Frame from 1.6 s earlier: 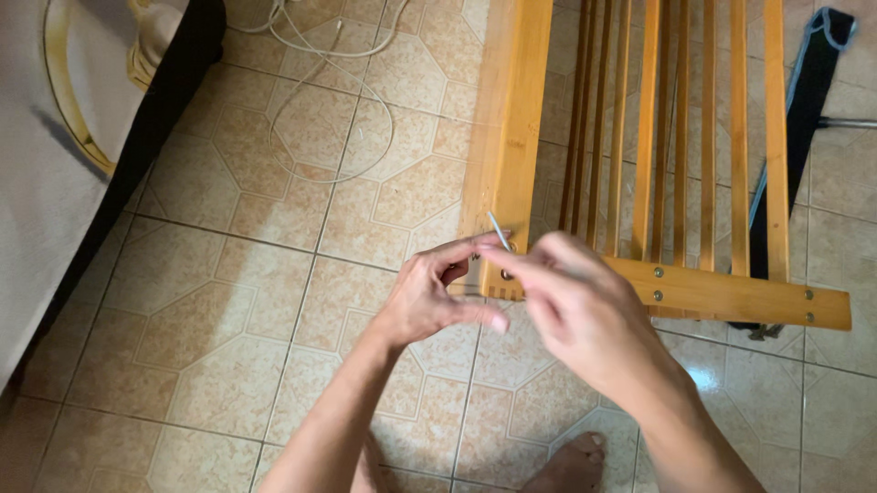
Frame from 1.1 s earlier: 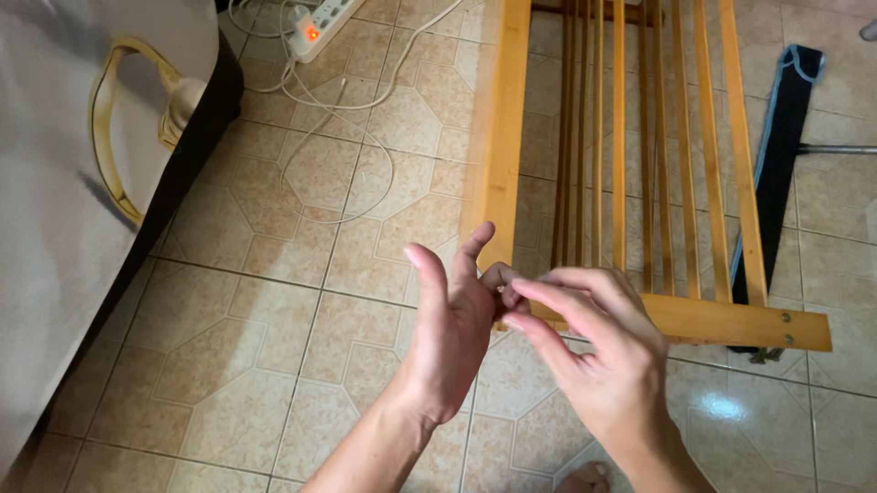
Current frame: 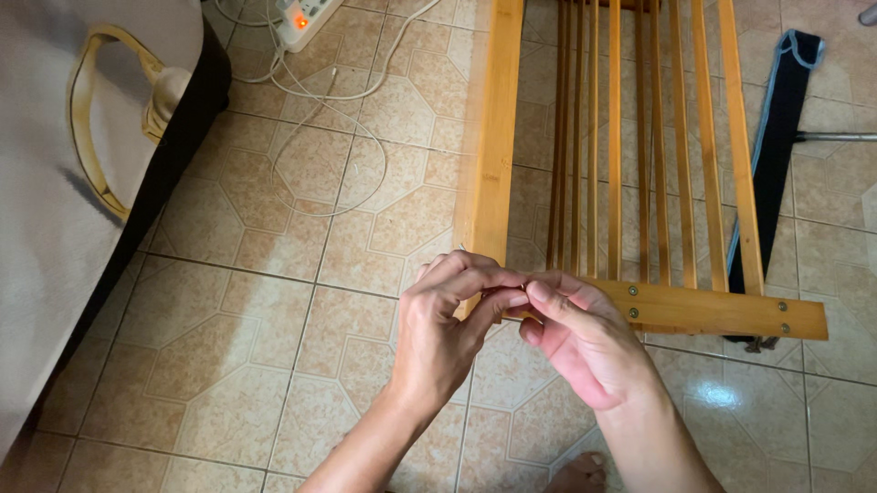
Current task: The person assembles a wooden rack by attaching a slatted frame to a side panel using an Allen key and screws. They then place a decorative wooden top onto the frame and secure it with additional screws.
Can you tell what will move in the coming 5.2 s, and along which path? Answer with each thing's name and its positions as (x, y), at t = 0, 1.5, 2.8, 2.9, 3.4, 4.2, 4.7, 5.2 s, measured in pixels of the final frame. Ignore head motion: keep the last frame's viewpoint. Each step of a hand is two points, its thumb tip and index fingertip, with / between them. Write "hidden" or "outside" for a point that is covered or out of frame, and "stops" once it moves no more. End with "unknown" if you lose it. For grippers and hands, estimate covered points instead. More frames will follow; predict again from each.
metal Allen key: hidden (472, 279) (469, 270) (471, 269) (470, 278) (468, 292) (470, 312) hidden
left hand: (519, 298)/(520, 278) (486, 294)/(467, 249) (490, 299)/(480, 270) (490, 298)/(481, 269) (478, 299)/(510, 259) (458, 289)/(440, 278) (494, 343)/(448, 326) (511, 364)/(505, 325)
right hand: (545, 290)/(529, 289) (486, 305)/(484, 287) (493, 301)/(479, 276) (495, 297)/(480, 275) (487, 285)/(459, 274) (497, 289)/(483, 276) (484, 293)/(469, 282) (501, 272)/(476, 262)

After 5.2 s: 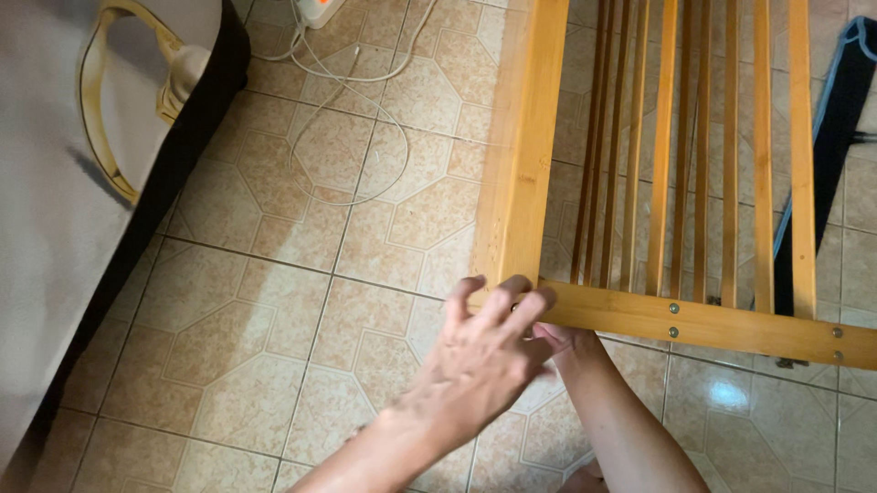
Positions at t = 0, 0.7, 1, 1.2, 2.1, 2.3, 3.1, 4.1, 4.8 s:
metal Allen key: hidden hidden hidden (516, 323) hidden hidden hidden (475, 361) hidden
round-headed metal screw: (515, 312) (517, 311) (517, 310) (518, 310) hidden hidden hidden (511, 288) (511, 288)
left hand: (544, 380)/(538, 337) (518, 364)/(495, 333) (584, 364)/(537, 315) (548, 374)/(494, 332) (542, 333)/(533, 304) (549, 371)/(497, 337) (509, 341)/(526, 319) (464, 338)/(461, 314) (469, 350)/(477, 340)
right hand: (530, 275)/(503, 262) (528, 279)/(505, 260) (551, 307)/(511, 261) (524, 296)/(504, 280) (499, 292)/(496, 279) (520, 293)/(500, 278) (526, 278)/(507, 251) (521, 285)/(504, 268) (522, 286)/(506, 267)

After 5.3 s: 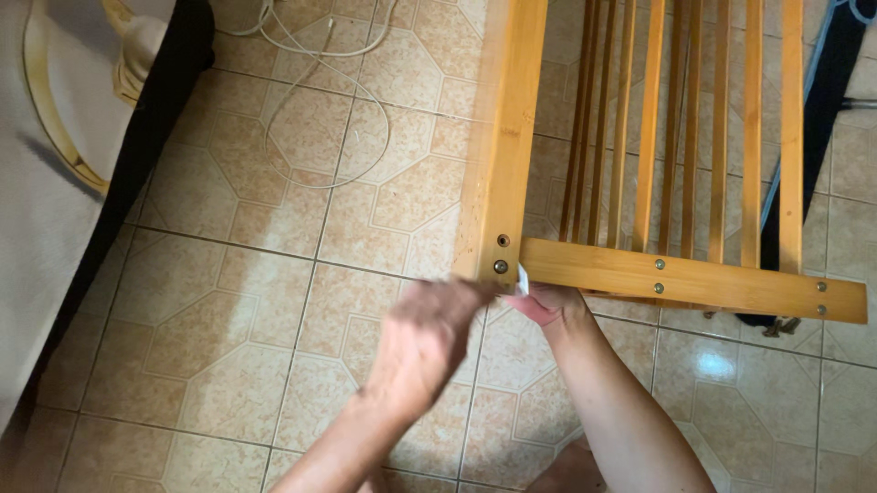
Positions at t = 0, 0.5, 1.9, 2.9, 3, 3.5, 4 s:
metal Allen key: hidden (490, 265) (493, 260) (501, 279) (501, 280) (498, 282) (495, 284)
left hand: (460, 307)/(491, 289) (467, 273)/(475, 262) (457, 257)/(477, 239) (526, 320)/(504, 312) (498, 300)/(486, 277) (543, 262)/(523, 237) (498, 309)/(484, 262)

